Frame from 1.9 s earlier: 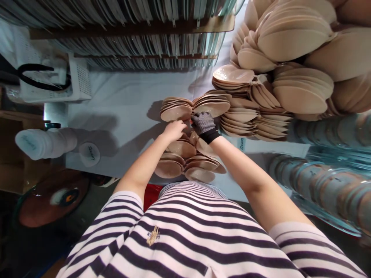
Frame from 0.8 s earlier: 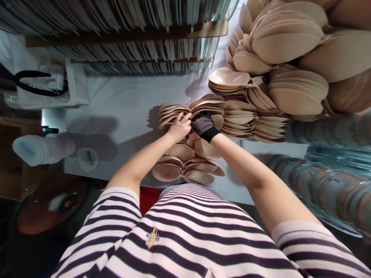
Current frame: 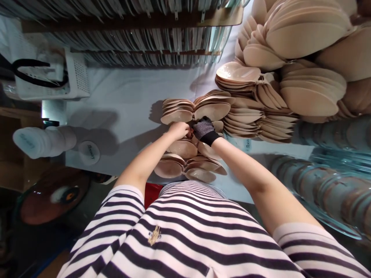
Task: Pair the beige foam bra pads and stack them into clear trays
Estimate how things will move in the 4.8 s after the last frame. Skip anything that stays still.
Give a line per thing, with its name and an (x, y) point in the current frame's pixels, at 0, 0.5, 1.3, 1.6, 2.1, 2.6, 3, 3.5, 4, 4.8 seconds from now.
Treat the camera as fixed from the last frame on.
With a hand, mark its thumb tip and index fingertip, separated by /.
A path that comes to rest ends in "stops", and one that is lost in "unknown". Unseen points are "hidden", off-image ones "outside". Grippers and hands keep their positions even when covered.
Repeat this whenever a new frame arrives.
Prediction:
left hand: (187, 132)/(189, 133) (186, 133)/(187, 134) (190, 115)/(193, 111) (187, 125)/(189, 126) (189, 126)/(191, 128) (191, 113)/(194, 107) (191, 113)/(194, 114) (187, 122)/(189, 124) (191, 120)/(192, 123) (186, 124)/(186, 127)
right hand: (192, 130)/(194, 129) (192, 129)/(191, 129) (195, 110)/(197, 110) (194, 123)/(194, 123) (195, 123)/(193, 123) (200, 107)/(199, 103) (195, 113)/(196, 113) (193, 120)/(192, 121) (196, 115)/(193, 116) (194, 124)/(193, 123)

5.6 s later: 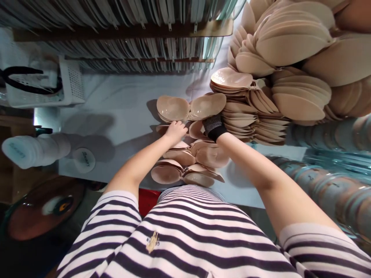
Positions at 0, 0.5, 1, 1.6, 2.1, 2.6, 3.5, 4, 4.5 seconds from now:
left hand: (185, 134)/(185, 133) (185, 115)/(188, 112) (187, 116)/(189, 117) (189, 121)/(188, 123) (187, 122)/(188, 123) (184, 124)/(184, 127) (182, 117)/(185, 118) (183, 122)/(187, 123) (183, 126)/(184, 124)
right hand: (202, 128)/(201, 124) (191, 109)/(191, 109) (191, 109)/(196, 112) (191, 122)/(191, 121) stops

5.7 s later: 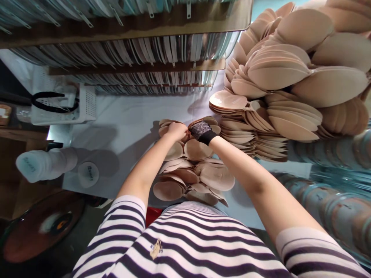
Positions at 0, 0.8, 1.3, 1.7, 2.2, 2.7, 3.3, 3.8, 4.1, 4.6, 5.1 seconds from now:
left hand: (185, 132)/(186, 134) (184, 138)/(182, 139) (183, 131)/(184, 133) (183, 134)/(186, 131) (186, 138)/(185, 140) (185, 136)/(186, 140) (188, 135)/(185, 139) (187, 137)/(186, 141) (186, 137)/(186, 141) (184, 140)/(186, 142) (184, 140)/(185, 143)

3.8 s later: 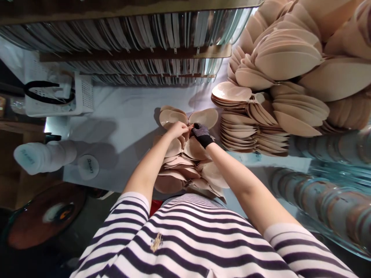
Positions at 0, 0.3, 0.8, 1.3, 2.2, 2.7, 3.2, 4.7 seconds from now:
left hand: (187, 130)/(186, 134) (187, 130)/(186, 134) (185, 134)/(186, 136) (185, 134)/(185, 136) (183, 122)/(187, 112) (184, 123)/(188, 114) (185, 125)/(187, 126) (186, 120)/(190, 118)
right hand: (191, 127)/(188, 129) (190, 127)/(189, 127) (188, 130)/(188, 130) (190, 131)/(187, 129) (191, 122)/(190, 114) (194, 120)/(192, 113) (191, 124)/(192, 124) (191, 120)/(192, 121)

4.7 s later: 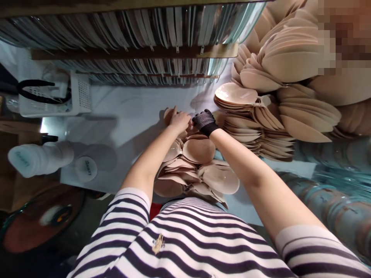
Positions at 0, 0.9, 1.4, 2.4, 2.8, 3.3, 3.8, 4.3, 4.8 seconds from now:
left hand: (187, 122)/(191, 120) (187, 123)/(189, 127) (189, 126)/(191, 127) (188, 129)/(188, 130) (187, 128)/(189, 129) (190, 125)/(191, 127) (190, 126)/(191, 129) (187, 127)/(190, 129) (187, 129)/(188, 131)
right hand: (192, 122)/(193, 123) (194, 121)/(192, 122) (194, 122)/(194, 123) (194, 124)/(192, 125) (193, 124)/(192, 125) (195, 123)/(193, 125) (194, 127)/(194, 127) (192, 127)/(193, 128) (193, 129)/(192, 130)

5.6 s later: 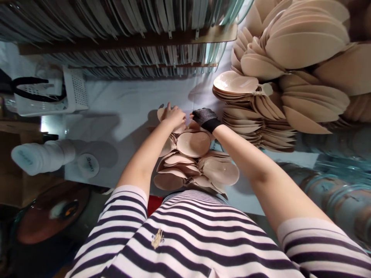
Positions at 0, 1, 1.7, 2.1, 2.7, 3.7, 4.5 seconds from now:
stack of beige foam bra pads: (191, 171) (193, 177) (194, 180) (195, 180) (194, 179) (190, 185) (178, 153)
left hand: (183, 120)/(184, 120) (163, 180)/(161, 174) (172, 180)/(173, 177) (177, 180)/(179, 164) (188, 188)/(189, 168) (175, 181)/(175, 178) (164, 145)/(171, 142)
right hand: (192, 115)/(192, 115) (222, 184)/(214, 184) (218, 188)/(213, 180) (205, 195)/(202, 190) (218, 174)/(216, 165) (206, 180)/(199, 172) unknown

